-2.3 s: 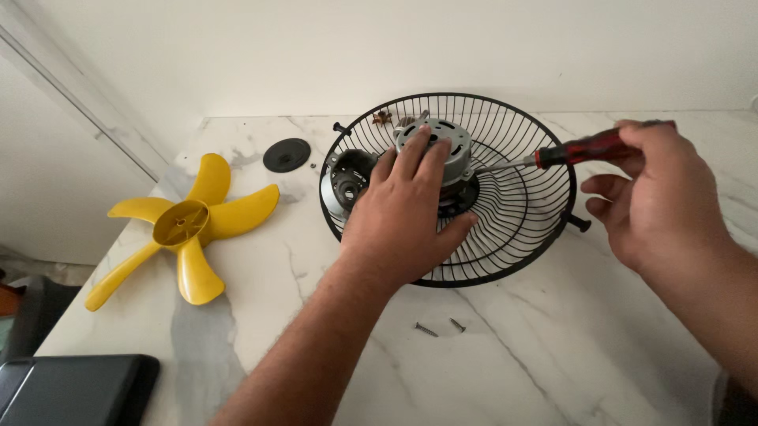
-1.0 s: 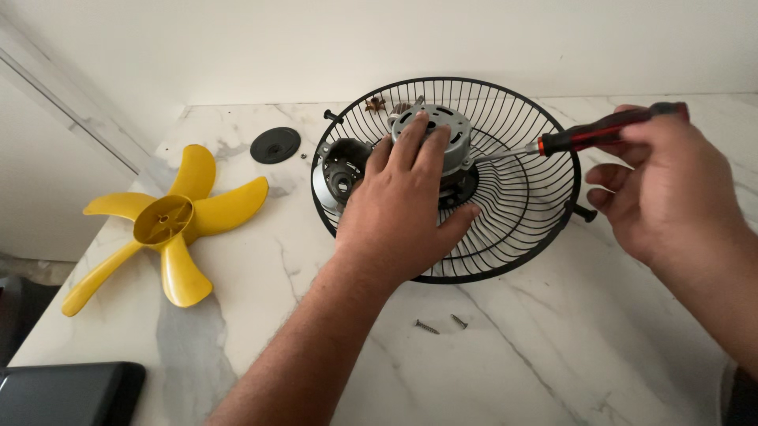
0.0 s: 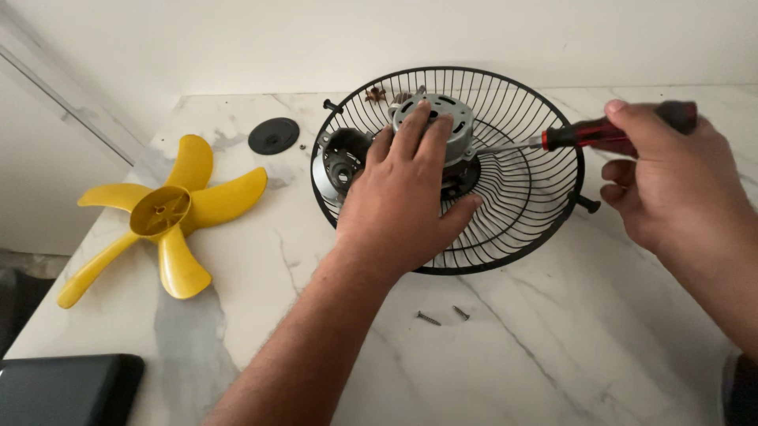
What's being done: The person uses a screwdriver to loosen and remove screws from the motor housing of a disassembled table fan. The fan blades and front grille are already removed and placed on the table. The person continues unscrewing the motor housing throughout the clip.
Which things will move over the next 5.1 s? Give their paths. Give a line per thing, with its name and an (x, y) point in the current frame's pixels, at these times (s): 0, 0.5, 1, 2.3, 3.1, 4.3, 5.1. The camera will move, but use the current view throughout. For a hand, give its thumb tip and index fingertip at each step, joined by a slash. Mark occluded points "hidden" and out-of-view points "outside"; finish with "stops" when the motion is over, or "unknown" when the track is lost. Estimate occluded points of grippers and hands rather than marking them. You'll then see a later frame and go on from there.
right hand: (618, 111)/(618, 121) (645, 100)/(629, 120) (651, 114)/(639, 97) (642, 98)/(629, 111) (638, 101)/(629, 128) (650, 111)/(633, 111) (629, 118)/(625, 100)

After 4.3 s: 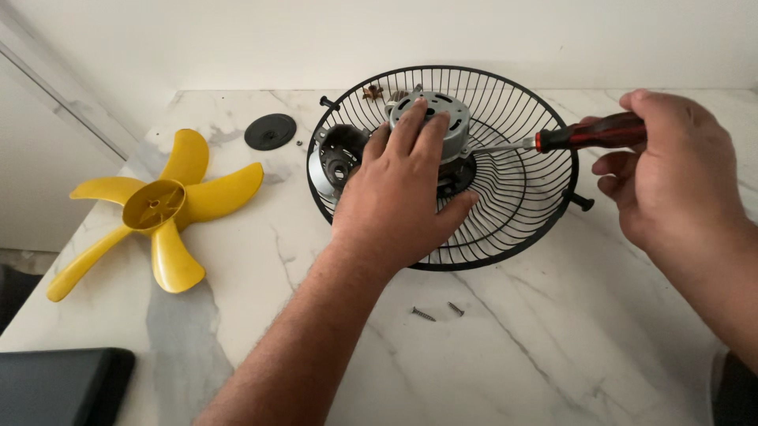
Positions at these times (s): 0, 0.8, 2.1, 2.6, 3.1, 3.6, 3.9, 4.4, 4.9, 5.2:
red and black screwdriver: (578, 136) (579, 125) (561, 81) (564, 77) (560, 71) (556, 71) (560, 73) (561, 68) stops
right hand: (646, 111)/(629, 112) (626, 117)/(621, 100) (572, 67)/(606, 23) (552, 51)/(580, 29) (540, 64)/(588, 43) (553, 71)/(593, 43) (559, 75)/(581, 37) (561, 73)/(582, 42) (543, 80)/(580, 53) (557, 86)/(586, 33)

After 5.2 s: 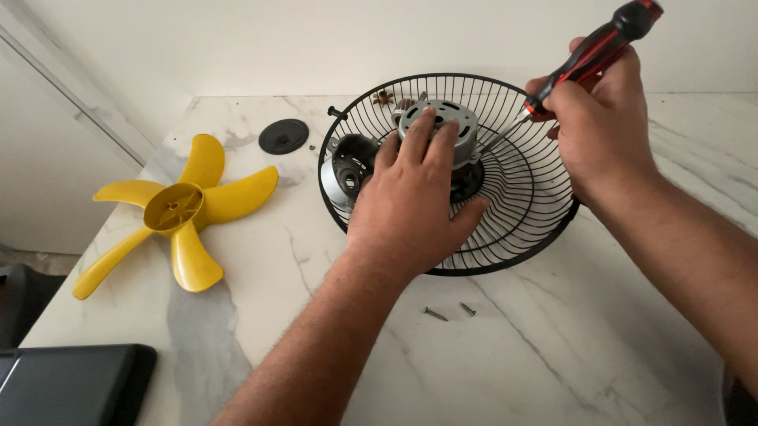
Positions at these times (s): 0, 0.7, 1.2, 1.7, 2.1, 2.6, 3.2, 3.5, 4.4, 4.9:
right hand: (560, 93)/(587, 43) (540, 82)/(572, 53) (557, 90)/(579, 52) (549, 89)/(573, 48) (550, 87)/(570, 45) (536, 84)/(570, 50) (550, 92)/(571, 50) stops

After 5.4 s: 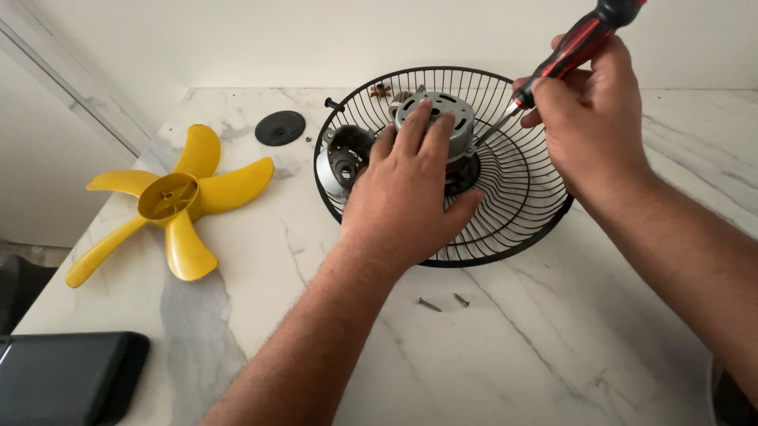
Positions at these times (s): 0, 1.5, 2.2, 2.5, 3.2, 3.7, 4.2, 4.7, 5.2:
left hand: (478, 199)/(444, 110) (477, 198)/(444, 109) (477, 200)/(443, 110) (477, 200)/(444, 110) (472, 198)/(446, 110) (467, 188)/(451, 102) stops
right hand: (549, 80)/(565, 43) (543, 73)/(572, 44) (546, 77)/(581, 42) (553, 78)/(578, 40) (554, 78)/(576, 43) (551, 73)/(575, 48) (559, 75)/(581, 46) (555, 75)/(580, 51) (554, 76)/(578, 52)

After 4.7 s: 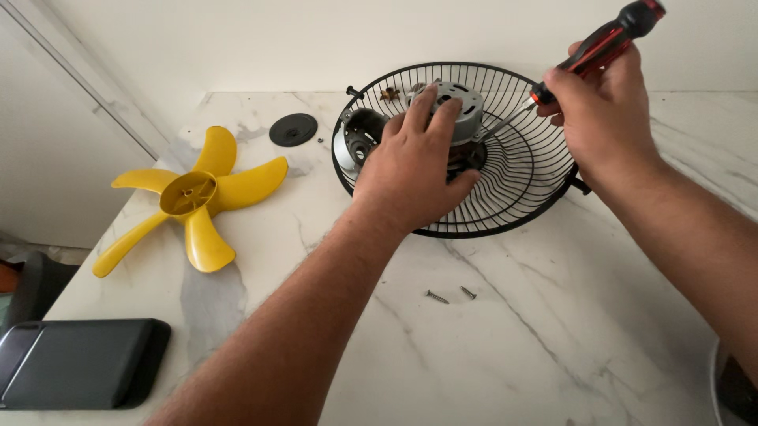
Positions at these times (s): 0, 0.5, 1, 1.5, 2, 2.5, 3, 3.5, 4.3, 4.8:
red and black screwdriver: (568, 72) (568, 72) (568, 71) (566, 70) (566, 67) (568, 67) (583, 58) (613, 37) (600, 49) (598, 49)
left hand: (471, 182)/(450, 100) (470, 182)/(453, 99) (471, 182)/(452, 100) (465, 123)/(450, 99) (450, 92)/(444, 93) (452, 93)/(440, 91) (443, 118)/(439, 84) (453, 108)/(443, 98) stops
right hand: (557, 74)/(581, 51) (555, 75)/(579, 52) (554, 71)/(582, 52) (550, 69)/(578, 48) (548, 67)/(578, 47) (551, 68)/(580, 47) (570, 62)/(600, 36) (607, 39)/(658, 9) (595, 43)/(629, 24) (588, 47)/(627, 23)

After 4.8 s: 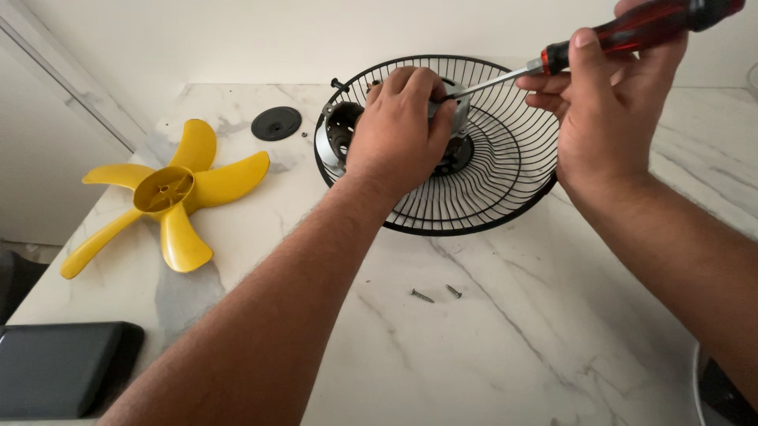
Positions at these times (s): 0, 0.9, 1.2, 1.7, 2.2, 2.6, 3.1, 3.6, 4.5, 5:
left hand: (451, 106)/(435, 91) (454, 108)/(437, 98) (459, 119)/(442, 94) (458, 122)/(436, 95) (458, 122)/(434, 97) (456, 122)/(433, 98) (456, 123)/(430, 99) (455, 123)/(431, 101) (449, 118)/(439, 94) (450, 118)/(438, 95)
right hand: (583, 44)/(621, 20) (590, 41)/(624, 23) (590, 41)/(626, 21) (584, 44)/(623, 19) (580, 43)/(625, 19) (583, 42)/(628, 20) (575, 57)/(616, 23) (569, 58)/(635, 18) (612, 53)/(660, 24) (609, 49)/(652, 23)

